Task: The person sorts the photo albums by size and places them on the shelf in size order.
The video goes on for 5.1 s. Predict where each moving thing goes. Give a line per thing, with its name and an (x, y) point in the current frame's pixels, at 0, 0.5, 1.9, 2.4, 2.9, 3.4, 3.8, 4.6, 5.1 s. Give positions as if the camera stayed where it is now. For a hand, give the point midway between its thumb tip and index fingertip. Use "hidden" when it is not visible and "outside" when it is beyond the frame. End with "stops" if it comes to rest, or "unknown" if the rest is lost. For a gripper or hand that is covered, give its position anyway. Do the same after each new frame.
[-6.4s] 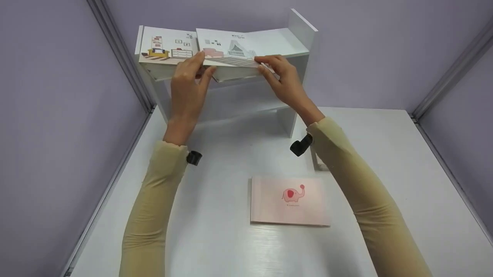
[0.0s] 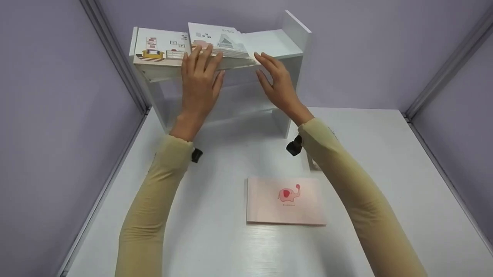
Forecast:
left hand: (225, 62) (236, 70) (252, 95) (258, 103) (266, 109) (271, 115) (274, 121) (278, 129) (283, 135)
right hand: (256, 62) (263, 67) (285, 85) (290, 89) (296, 96) (301, 99) (304, 103) (309, 110) (313, 117)

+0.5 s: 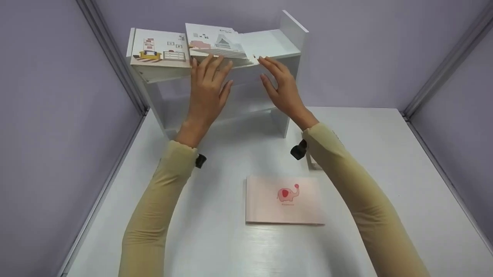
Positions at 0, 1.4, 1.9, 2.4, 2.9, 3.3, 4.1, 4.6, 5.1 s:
left hand: (234, 71) (250, 95) (256, 103) (264, 109) (269, 115) (272, 120) (276, 129) (282, 135) (284, 143)
right hand: (261, 67) (283, 85) (288, 89) (294, 96) (299, 99) (302, 103) (307, 110) (311, 116) (313, 122)

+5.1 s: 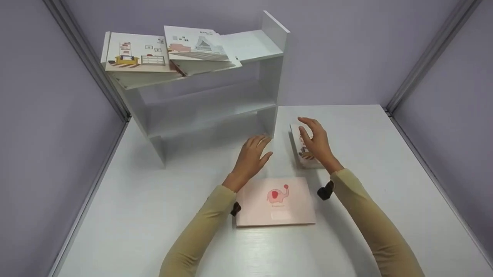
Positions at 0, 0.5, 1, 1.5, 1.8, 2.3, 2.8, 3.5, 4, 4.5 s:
left hand: (272, 144) (276, 146) (280, 151) (286, 154) (289, 155) (291, 154) (294, 157) (303, 160) stops
right hand: (299, 122) (302, 127) (306, 131) (310, 136) (313, 136) (318, 141) (322, 147) (327, 149) stops

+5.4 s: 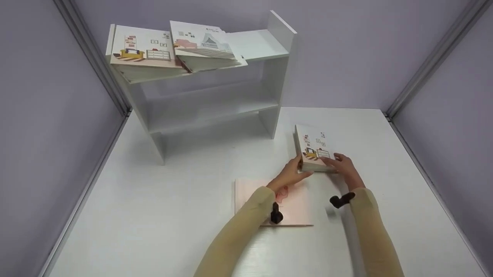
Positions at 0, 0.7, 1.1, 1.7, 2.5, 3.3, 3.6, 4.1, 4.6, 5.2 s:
small white photo album with yellow armchair cover: (316, 146) (315, 146) (315, 147) (316, 148) (312, 145) (310, 139) (310, 138) (309, 136) (309, 134) (310, 131)
left hand: (309, 160) (305, 156) (306, 158) (304, 159) (299, 156) (296, 152) (295, 149) stops
right hand: (329, 155) (329, 154) (330, 155) (330, 157) (328, 156) (325, 151) (325, 150) (325, 149) (325, 146) (325, 144)

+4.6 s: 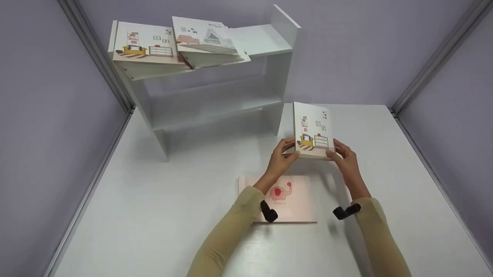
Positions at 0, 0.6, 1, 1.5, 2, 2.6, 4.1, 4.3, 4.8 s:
small white photo album with yellow armchair cover: (313, 130) (314, 128) (314, 124) (315, 121) (315, 119) (314, 117) (310, 111) (308, 111) (306, 109)
left hand: (297, 145) (297, 143) (298, 141) (298, 139) (297, 139) (295, 138) (290, 136) (289, 136) (285, 135)
right hand: (329, 143) (329, 141) (330, 138) (331, 136) (332, 134) (331, 132) (328, 129) stops

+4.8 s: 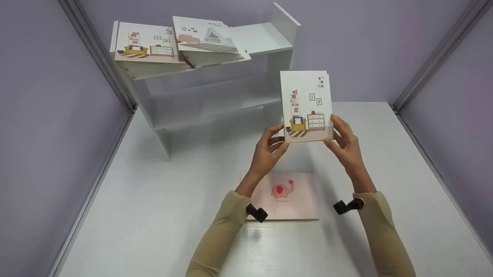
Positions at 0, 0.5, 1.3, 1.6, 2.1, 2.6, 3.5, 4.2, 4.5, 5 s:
small white photo album with yellow armchair cover: (307, 106) (304, 104) (301, 99) (298, 95) (295, 90) (290, 85) (284, 77) (282, 71) (283, 72) (278, 68)
left hand: (287, 133) (285, 132) (281, 128) (279, 126) (276, 122) (271, 118) (266, 110) (266, 102) (266, 104) (261, 102)
right hand: (326, 127) (325, 124) (324, 120) (323, 117) (320, 112) (316, 106) (312, 98) (312, 92) (313, 93) (310, 90)

